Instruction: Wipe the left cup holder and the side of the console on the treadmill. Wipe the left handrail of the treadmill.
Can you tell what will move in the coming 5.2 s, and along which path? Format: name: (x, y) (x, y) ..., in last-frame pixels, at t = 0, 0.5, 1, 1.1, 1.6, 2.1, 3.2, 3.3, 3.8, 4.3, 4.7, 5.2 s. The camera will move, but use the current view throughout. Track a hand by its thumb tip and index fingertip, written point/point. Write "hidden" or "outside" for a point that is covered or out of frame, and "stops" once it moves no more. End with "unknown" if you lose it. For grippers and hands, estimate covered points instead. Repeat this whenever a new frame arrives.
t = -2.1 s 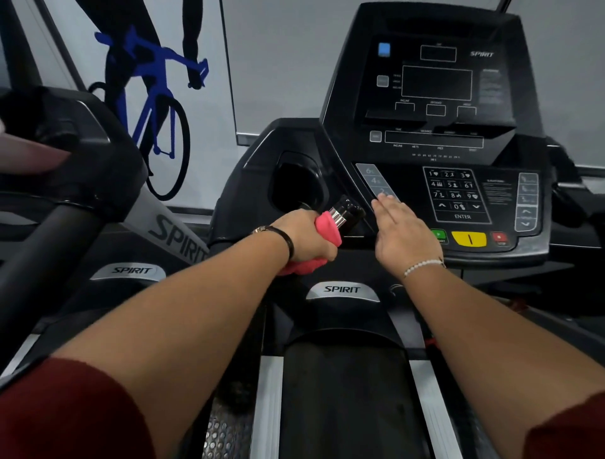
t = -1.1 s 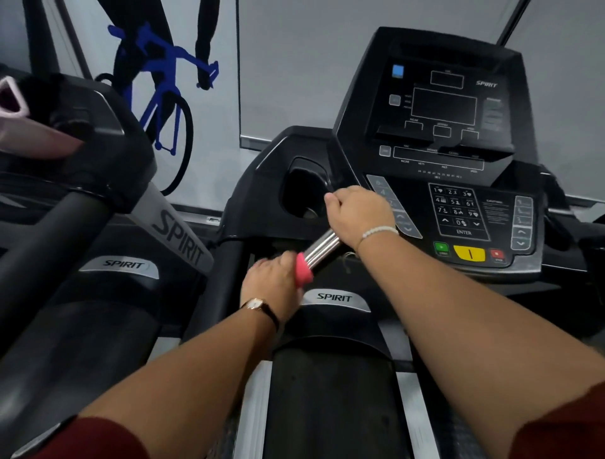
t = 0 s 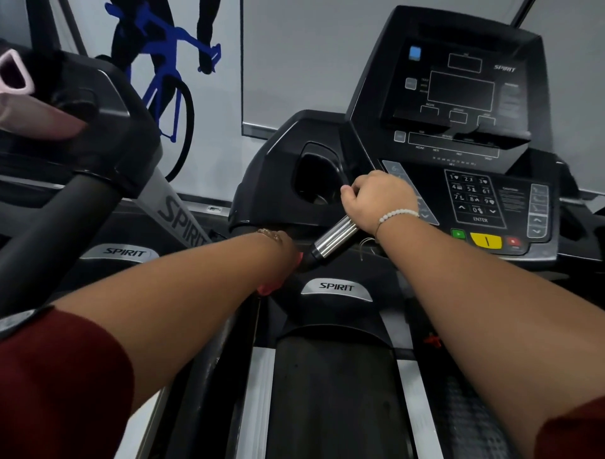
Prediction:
pink-red towel: (274, 282) (298, 255) (296, 247) (296, 247) (279, 238) (207, 246) (272, 246) (269, 236) (207, 256) (239, 248) (221, 255) (217, 263)
left hand: (267, 283)/(282, 267) (284, 254)/(295, 249) (271, 265)/(289, 251) (276, 261)/(289, 252) (271, 249)/(284, 244) (267, 239)/(271, 226) (268, 244)/(277, 244) (268, 238)/(274, 236) (265, 262)/(274, 254) (260, 270)/(242, 233) (82, 308)/(117, 262) (55, 305)/(88, 283)
right hand: (347, 180)/(359, 194) (347, 180)/(358, 190) (349, 180)/(357, 193) (347, 181)/(356, 192) (347, 182)/(356, 193) (348, 182)/(356, 191) (349, 186)/(358, 197) (350, 186)/(357, 196) (352, 184)/(360, 191) (240, 246)/(242, 243) (207, 271)/(228, 229) (204, 275)/(228, 237)

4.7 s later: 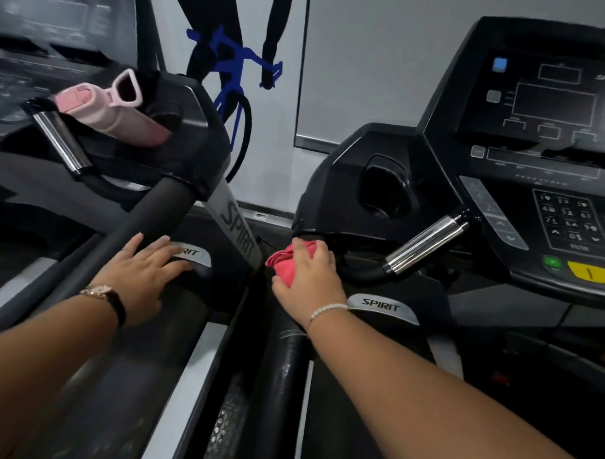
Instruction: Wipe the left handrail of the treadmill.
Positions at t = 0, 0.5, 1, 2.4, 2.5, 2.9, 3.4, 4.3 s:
pink-red towel: (288, 261) (283, 269) (294, 262) (288, 262) (289, 258) (277, 316) (300, 250) (308, 271)
left hand: (161, 299)/(192, 260) (140, 293)/(166, 276) (143, 297)/(162, 293) (168, 269)/(196, 262) (174, 277)/(204, 269) (259, 283)/(272, 264) (253, 297)/(293, 274) (292, 327)/(286, 289)
right hand: (274, 276)/(295, 237) (271, 280)/(295, 244) (278, 271)/(304, 235) (274, 267)/(287, 249) (279, 261)/(297, 238) (257, 328)/(278, 293) (292, 253)/(319, 239) (303, 272)/(332, 266)

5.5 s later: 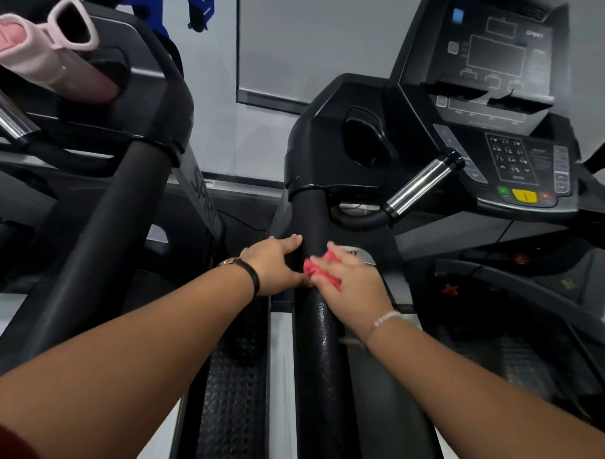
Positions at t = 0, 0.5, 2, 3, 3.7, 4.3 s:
pink-red towel: (321, 269) (320, 268) (341, 275) (361, 376) (318, 419) (296, 433)
left hand: (316, 280)/(300, 234) (290, 250)/(301, 238) (323, 275)/(315, 238) (356, 305)/(351, 256) (352, 305)/(346, 259) (347, 306)/(349, 248)
right hand: (314, 272)/(312, 253) (309, 281)/(305, 271) (336, 277)/(329, 273) (335, 346)/(334, 346) outside/(299, 408) (304, 436)/(317, 423)

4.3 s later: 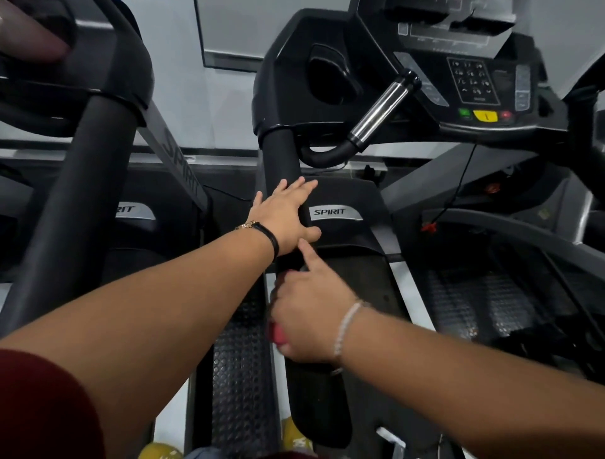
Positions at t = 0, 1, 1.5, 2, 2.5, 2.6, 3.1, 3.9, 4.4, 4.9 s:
pink-red towel: (278, 332) (338, 350) (321, 358) (320, 350) (315, 290) (313, 327) (312, 323) (300, 239) (333, 202) (328, 168)
left hand: (318, 229)/(316, 177) (316, 225)/(334, 182) (315, 226)/(332, 191) (314, 227)/(334, 193) (315, 226)/(333, 193) (315, 227)/(333, 194) (317, 227)/(326, 183) (300, 182)/(299, 160) (348, 164)/(334, 180) (323, 114)/(323, 113)
right hand: (285, 334)/(296, 324) (296, 337)/(315, 325) (337, 361)/(324, 380) (298, 388)/(309, 380) (284, 366)/(296, 355) (289, 399)/(300, 393) (305, 360)/(303, 361) (280, 234)/(284, 240) (310, 169)/(305, 155) (341, 110)/(336, 98)

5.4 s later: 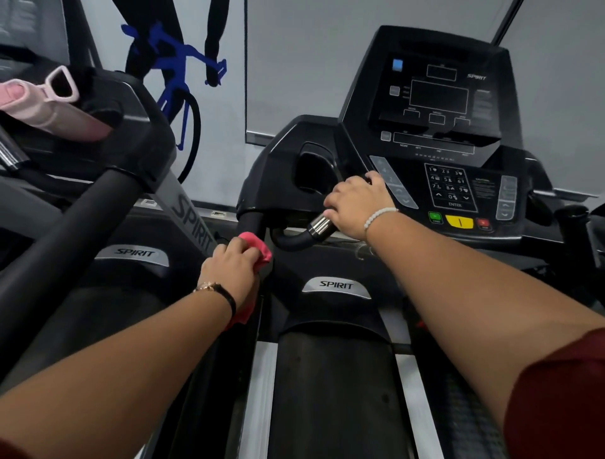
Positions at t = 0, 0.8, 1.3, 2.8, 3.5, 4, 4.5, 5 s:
pink-red towel: (252, 265) (260, 241) (266, 236) (366, 125) (349, 187) (363, 208) (343, 218) (337, 224)
left hand: (251, 265)/(254, 254) (277, 255)/(278, 258) (265, 251)/(264, 211) (363, 78)/(369, 90) (366, 153)/(366, 170) (364, 208)/(357, 164) (355, 222)/(340, 205) (346, 232)/(338, 216)
right hand: (323, 206)/(326, 204) (321, 211)/(323, 202) (322, 202)/(329, 209) (382, 93)/(386, 89) (371, 166)/(364, 157) (370, 168)/(361, 166) (359, 193)/(357, 187) (359, 186)/(357, 185)

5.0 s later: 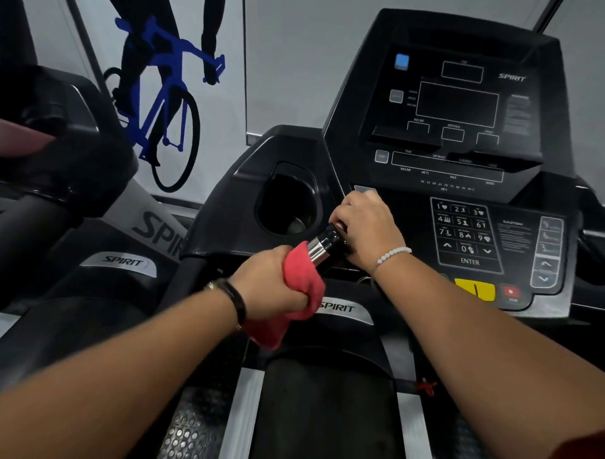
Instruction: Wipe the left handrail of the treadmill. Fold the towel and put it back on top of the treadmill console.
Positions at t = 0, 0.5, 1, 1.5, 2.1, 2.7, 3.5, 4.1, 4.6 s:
pink-red towel: (297, 287) (267, 303) (260, 298) (327, 239) (344, 180) (434, 115) (482, 108) (475, 105) (457, 118)
left hand: (307, 302)/(301, 273) (267, 334)/(280, 302) (252, 313)/(276, 302) (344, 235)/(345, 213) (364, 78)/(379, 132) (432, 79)/(435, 67) (459, 40)/(474, 34) (456, 70)/(454, 69) (438, 106)/(434, 101)
right hand: (337, 228)/(334, 226) (335, 237)/(334, 234) (333, 231)/(332, 233) (332, 228)/(334, 230) (352, 177)/(352, 153) (497, 42)/(497, 24) (552, 77)/(546, 70) (536, 66)/(531, 65) (492, 104)/(494, 118)

